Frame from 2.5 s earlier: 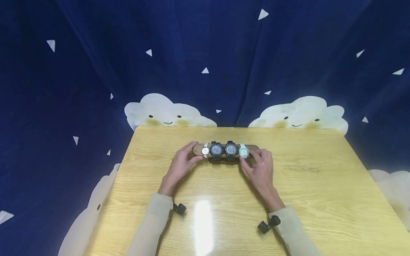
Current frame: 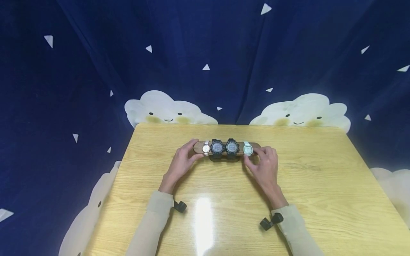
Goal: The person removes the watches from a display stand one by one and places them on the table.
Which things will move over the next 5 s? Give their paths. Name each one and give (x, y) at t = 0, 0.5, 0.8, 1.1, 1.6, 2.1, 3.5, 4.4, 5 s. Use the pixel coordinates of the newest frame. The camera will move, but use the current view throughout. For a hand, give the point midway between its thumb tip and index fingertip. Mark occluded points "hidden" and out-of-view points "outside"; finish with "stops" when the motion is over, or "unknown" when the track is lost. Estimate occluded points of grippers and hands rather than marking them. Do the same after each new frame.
mint green digital watch: (248, 149) (249, 149) (251, 149) (251, 149) (250, 149) (250, 149) (254, 149) (256, 150) (259, 150)
right hand: (251, 153) (252, 153) (254, 152) (254, 153) (253, 152) (252, 152) (257, 152) (259, 153) (261, 153)

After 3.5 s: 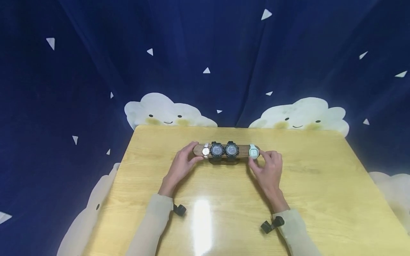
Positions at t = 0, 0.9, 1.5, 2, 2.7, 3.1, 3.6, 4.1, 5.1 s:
mint green digital watch: (254, 152) (256, 153) (259, 153) (263, 151) (267, 150) (269, 151) (269, 151) (272, 153) (276, 153)
right hand: (256, 155) (258, 156) (261, 156) (265, 155) (269, 153) (272, 153) (272, 154) (274, 155) (279, 156)

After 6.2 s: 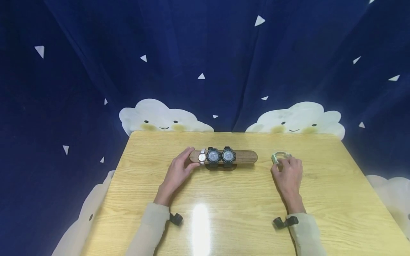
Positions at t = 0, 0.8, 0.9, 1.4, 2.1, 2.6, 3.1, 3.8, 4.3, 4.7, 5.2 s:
right hand: (278, 163) (279, 163) (280, 162) (280, 162) (276, 158) (261, 159) (245, 163) (231, 161) (232, 161) (233, 161) (235, 161)

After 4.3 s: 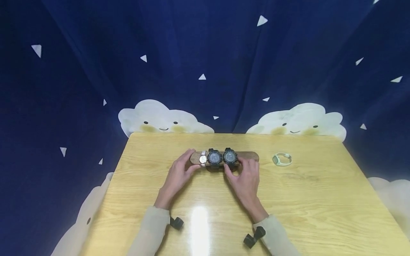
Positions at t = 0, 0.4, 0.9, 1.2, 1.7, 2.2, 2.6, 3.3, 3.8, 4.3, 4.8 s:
black digital sports watch: (230, 157) (231, 157) (233, 157) (233, 157) (235, 156) (236, 157) (238, 156) (241, 157) (243, 157) (246, 157) (250, 157)
right hand: (233, 163) (234, 163) (236, 162) (236, 162) (237, 162) (239, 162) (240, 161) (244, 162) (247, 163) (250, 163) (254, 162)

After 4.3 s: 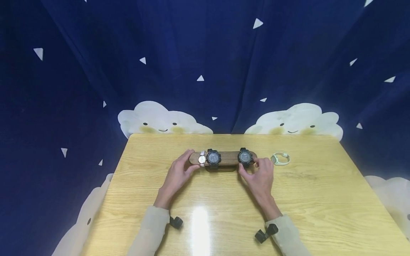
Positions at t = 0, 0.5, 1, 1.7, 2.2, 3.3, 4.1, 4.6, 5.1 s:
black digital sports watch: (245, 157) (248, 157) (251, 156) (255, 155) (257, 155) (261, 157) (268, 162) (270, 165) (278, 165)
right hand: (248, 163) (252, 162) (255, 161) (258, 160) (260, 160) (264, 162) (271, 167) (273, 169) (282, 170)

